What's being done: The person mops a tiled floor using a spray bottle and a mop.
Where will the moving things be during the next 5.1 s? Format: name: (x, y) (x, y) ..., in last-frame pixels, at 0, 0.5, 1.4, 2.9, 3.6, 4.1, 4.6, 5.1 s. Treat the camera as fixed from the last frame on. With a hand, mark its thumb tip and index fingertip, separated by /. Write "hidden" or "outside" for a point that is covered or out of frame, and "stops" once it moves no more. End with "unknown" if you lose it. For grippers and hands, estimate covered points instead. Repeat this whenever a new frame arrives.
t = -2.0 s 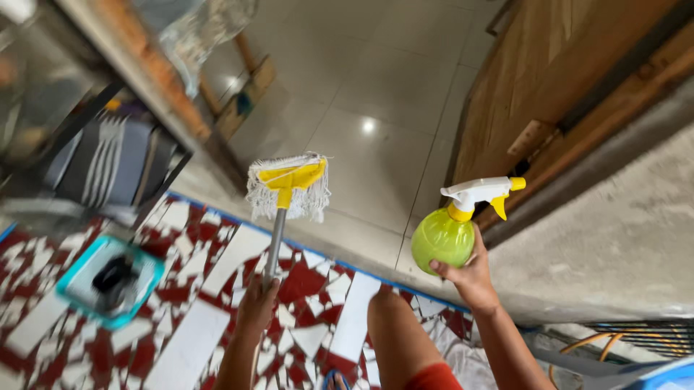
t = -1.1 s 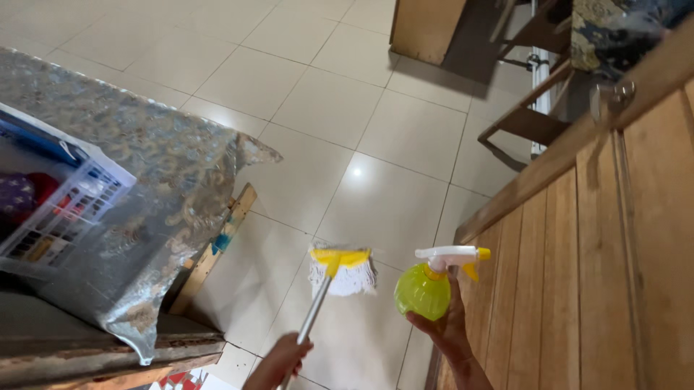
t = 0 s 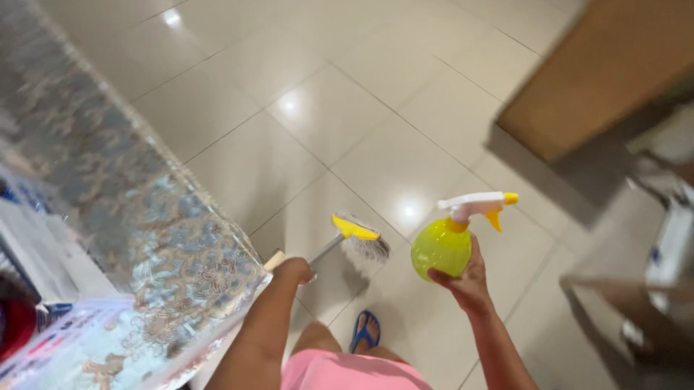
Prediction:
string mop with silver and yellow handle: (321, 256) (309, 229) (252, 286) (188, 304) (149, 295) (261, 212) (315, 173) (322, 165)
yellow-green spray bottle: (445, 243) (392, 174) (288, 129) (319, 357) (412, 289) (435, 252) (444, 233) (460, 225)
left hand: (312, 274)/(302, 274) (304, 253)/(302, 250) (248, 298)/(245, 305) (299, 370)/(288, 384) (396, 312)/(399, 335) (413, 271)/(415, 277) (425, 252)/(425, 257) (444, 244)/(442, 250)
right hand: (428, 275)/(448, 235) (392, 199)/(392, 161) (305, 141)/(280, 129) (312, 257)/(265, 287) (71, 350)/(63, 348) (221, 227)/(228, 219) (290, 178)/(295, 172) (301, 166)/(306, 159)

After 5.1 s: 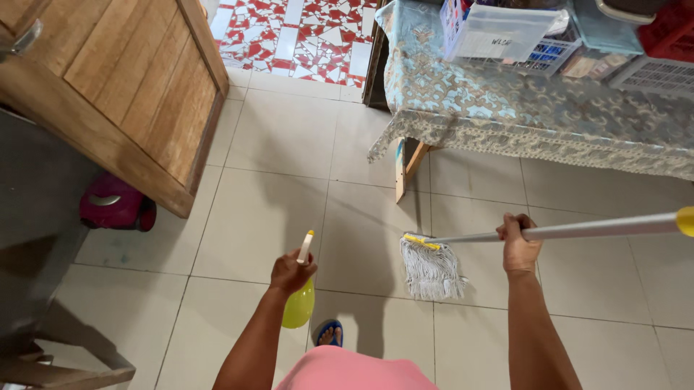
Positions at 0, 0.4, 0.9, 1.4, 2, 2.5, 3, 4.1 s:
string mop with silver and yellow handle: (488, 236) (486, 257) (482, 287) (479, 300) (484, 312) (478, 305) stops
yellow-green spray bottle: (299, 300) (298, 325) (281, 354) (276, 376) (250, 387) (258, 389) (268, 385) outside
left hand: (312, 264)/(310, 258) (315, 287)/(310, 282) (288, 312)/(282, 307) (290, 335)/(286, 333) (262, 343)/(258, 337) (275, 346)/(271, 340) (284, 344)/(282, 337) (274, 352)/(275, 344)
right hand: (506, 214)/(508, 223) (499, 240)/(503, 252) (490, 267)/(498, 284) (494, 284)/(502, 297) (500, 300)/(503, 310) (491, 291)/(494, 300) stops

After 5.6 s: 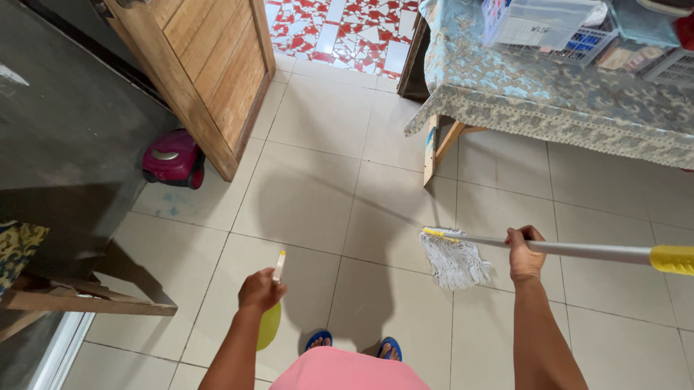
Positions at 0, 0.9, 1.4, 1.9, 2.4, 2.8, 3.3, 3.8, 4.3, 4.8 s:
string mop with silver and yellow handle: (498, 243) (502, 247) (501, 247) (503, 247) (526, 247) (597, 227) (638, 198) (642, 165) (656, 143) (597, 123)
yellow-green spray bottle: (270, 320) (298, 281) (307, 274) (286, 269) (305, 264) (365, 259) (413, 225) (471, 128) (509, 66) (506, 30)
left hand: (280, 284)/(277, 280) (311, 247)/(307, 241) (319, 240)/(315, 236) (291, 234)/(287, 232) (315, 232)/(312, 225) (375, 232)/(370, 230) (423, 202)/(418, 200) (472, 118)/(464, 104) (515, 62)/(495, 39) (564, 91)/(559, 87)
right hand: (510, 230)/(513, 238) (512, 237)/(514, 246) (512, 239)/(513, 248) (515, 239)/(516, 248) (540, 240)/(541, 249) (619, 215)/(628, 225) (669, 183)/(681, 192) (677, 148)/(684, 154) (692, 126)/outside (611, 100)/(611, 106)

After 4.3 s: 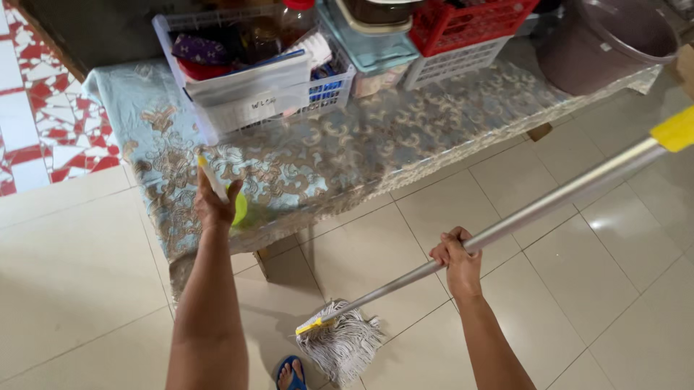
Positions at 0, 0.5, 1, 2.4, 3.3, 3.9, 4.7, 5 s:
string mop with silver and yellow handle: (424, 271) (360, 275) outside outside outside outside outside outside
yellow-green spray bottle: (233, 205) (151, 271) stops
left hand: (242, 183)/(197, 166) (305, 238)/(302, 215) outside outside outside outside outside outside
right hand: (444, 233)/(451, 244) (357, 237)/(361, 244) outside outside outside outside outside outside

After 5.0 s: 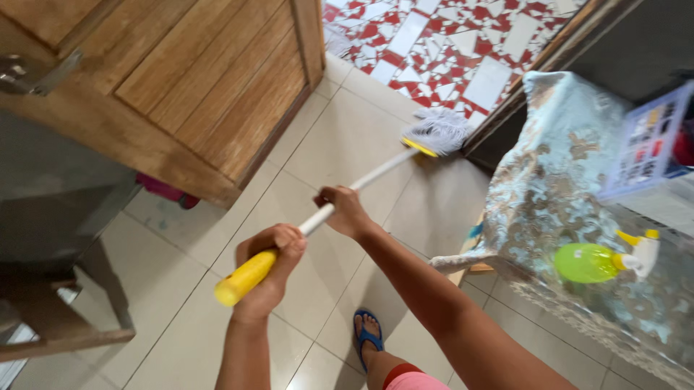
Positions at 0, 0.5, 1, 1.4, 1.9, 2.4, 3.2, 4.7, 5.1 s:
string mop with silver and yellow handle: (362, 183) (267, 203) (458, 238) (318, 267) (222, 291) (232, 284) (209, 264) (364, 366) (442, 299)
left hand: (303, 241)/(290, 252) (209, 279)/(198, 298) (420, 283)/(405, 288) (233, 352)/(217, 368) outside outside outside outside outside
right hand: (318, 205)/(323, 207) (227, 231)/(233, 232) (397, 225)/(403, 231) (270, 269)/(273, 266) (211, 310)/(208, 309) (204, 314)/(192, 308) (177, 315)/(178, 302) (326, 354)/(333, 345) (420, 303)/(426, 288)

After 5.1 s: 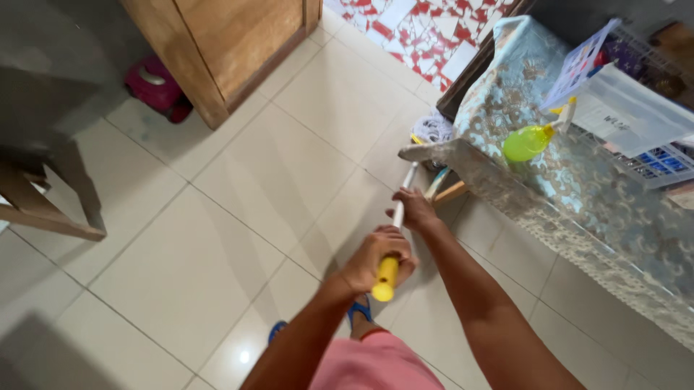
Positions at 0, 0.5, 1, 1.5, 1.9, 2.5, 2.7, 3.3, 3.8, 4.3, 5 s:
string mop with silver and yellow handle: (407, 184) (414, 172) (388, 189) (259, 298) (323, 210) (357, 97) (356, 82) (358, 26) outside outside outside
left hand: (406, 260)/(393, 260) (397, 237)/(382, 233) (348, 263)/(338, 267) outside (300, 312)/(291, 328) (347, 142)/(339, 132) (337, 131)/(323, 126) (326, 30)/(305, 27) outside outside (365, 3)/outside
right hand: (387, 213)/(394, 199) (381, 195)/(383, 195) (346, 216)/(352, 212) (227, 316)/(238, 315) (299, 233)/(306, 234) (329, 151)/(335, 151) (323, 134)/(332, 137) (336, 76)/(345, 82) (262, 33)/(271, 39) (340, 45)/(346, 49) (364, 38)/(369, 46)

